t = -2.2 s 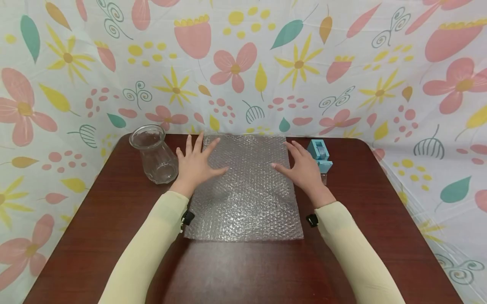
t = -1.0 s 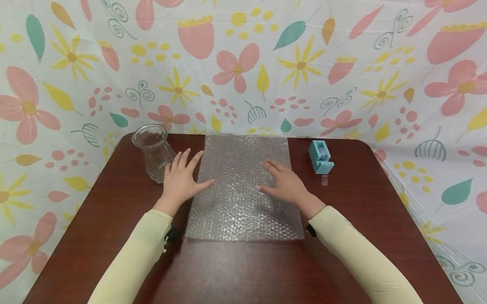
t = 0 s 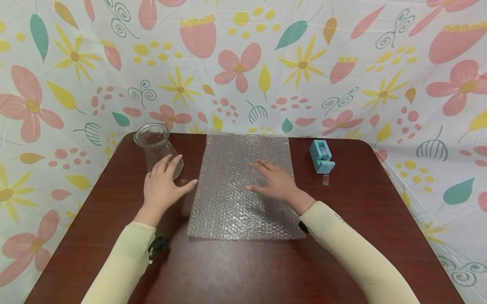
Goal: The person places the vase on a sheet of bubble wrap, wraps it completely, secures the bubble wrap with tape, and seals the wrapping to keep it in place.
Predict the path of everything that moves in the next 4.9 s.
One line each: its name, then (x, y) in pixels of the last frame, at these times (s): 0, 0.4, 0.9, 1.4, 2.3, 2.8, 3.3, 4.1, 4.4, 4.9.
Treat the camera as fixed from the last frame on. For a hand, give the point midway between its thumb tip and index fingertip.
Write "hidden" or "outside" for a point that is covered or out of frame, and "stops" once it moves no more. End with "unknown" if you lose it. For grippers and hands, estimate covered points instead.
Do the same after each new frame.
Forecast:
left hand: (196, 168) (186, 168) (174, 167) (164, 162) (162, 148) (163, 145) (165, 146) (166, 145) (168, 147) (169, 139)
right hand: (257, 175) (255, 175) (253, 175) (253, 175) (245, 176) (240, 178) (236, 180) unknown

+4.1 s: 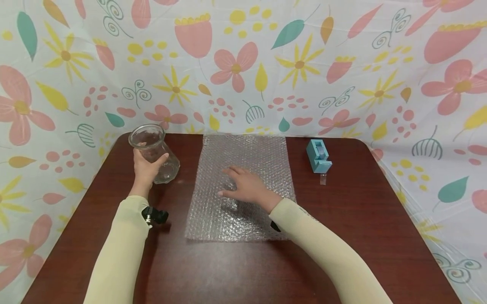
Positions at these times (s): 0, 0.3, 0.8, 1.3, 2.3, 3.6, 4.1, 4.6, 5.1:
clear glass vase: (155, 155) (156, 155) (157, 149) (164, 146) (195, 152) (214, 160) (217, 160) (223, 160) (229, 160)
left hand: (162, 146) (163, 148) (164, 140) (173, 140) (202, 148) (223, 156) (227, 154) (235, 163) (250, 187)

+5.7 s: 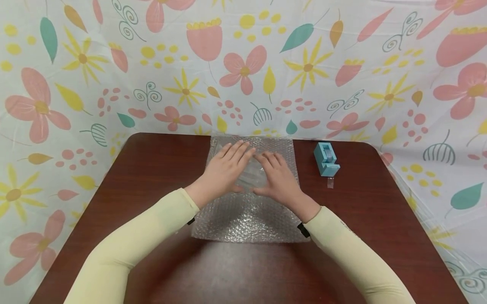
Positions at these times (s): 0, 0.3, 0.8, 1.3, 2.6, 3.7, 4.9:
clear glass vase: (243, 169) (246, 171) (246, 173) (247, 175) (249, 200) (251, 208) (250, 208)
left hand: (256, 171) (255, 174) (253, 176) (252, 177) (254, 199) (256, 207) (257, 207)
right hand: (261, 174) (261, 176) (260, 177) (262, 179) (262, 199) (265, 206) (265, 206)

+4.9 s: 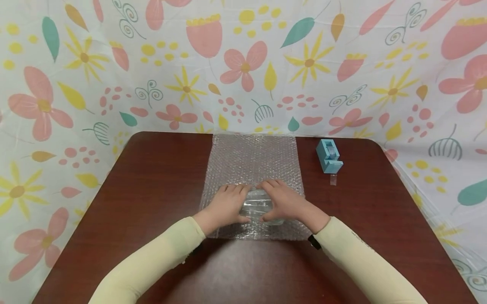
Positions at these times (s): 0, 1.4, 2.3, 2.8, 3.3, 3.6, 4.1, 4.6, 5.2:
clear glass vase: (252, 205) (252, 205) (253, 201) (252, 198) stops
left hand: (259, 204) (257, 213) (258, 200) (259, 196) (260, 196) stops
right hand: (266, 203) (266, 203) (267, 197) (267, 193) (267, 205) (264, 217) (269, 205) (268, 203) (268, 200)

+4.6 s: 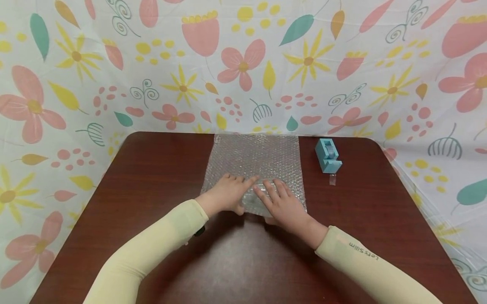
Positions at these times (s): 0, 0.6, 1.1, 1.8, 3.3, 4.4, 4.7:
left hand: (260, 194) (262, 195) (259, 194) (262, 193) (265, 190) stops
right hand: (268, 204) (267, 201) (267, 202) (275, 198) (274, 193) stops

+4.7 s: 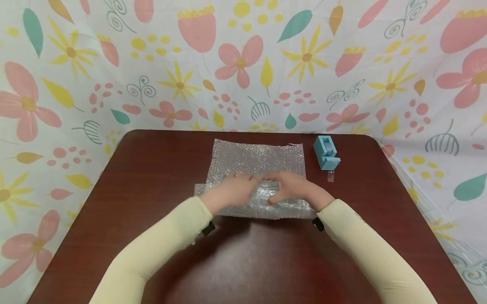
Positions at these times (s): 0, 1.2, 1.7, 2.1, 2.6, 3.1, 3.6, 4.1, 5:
left hand: (265, 187) (268, 194) (267, 195) (267, 194) (268, 195) (267, 195) (267, 194) (266, 195) (265, 198)
right hand: (271, 190) (271, 185) (272, 183) (276, 193) (271, 211) (272, 204) (273, 200) stops

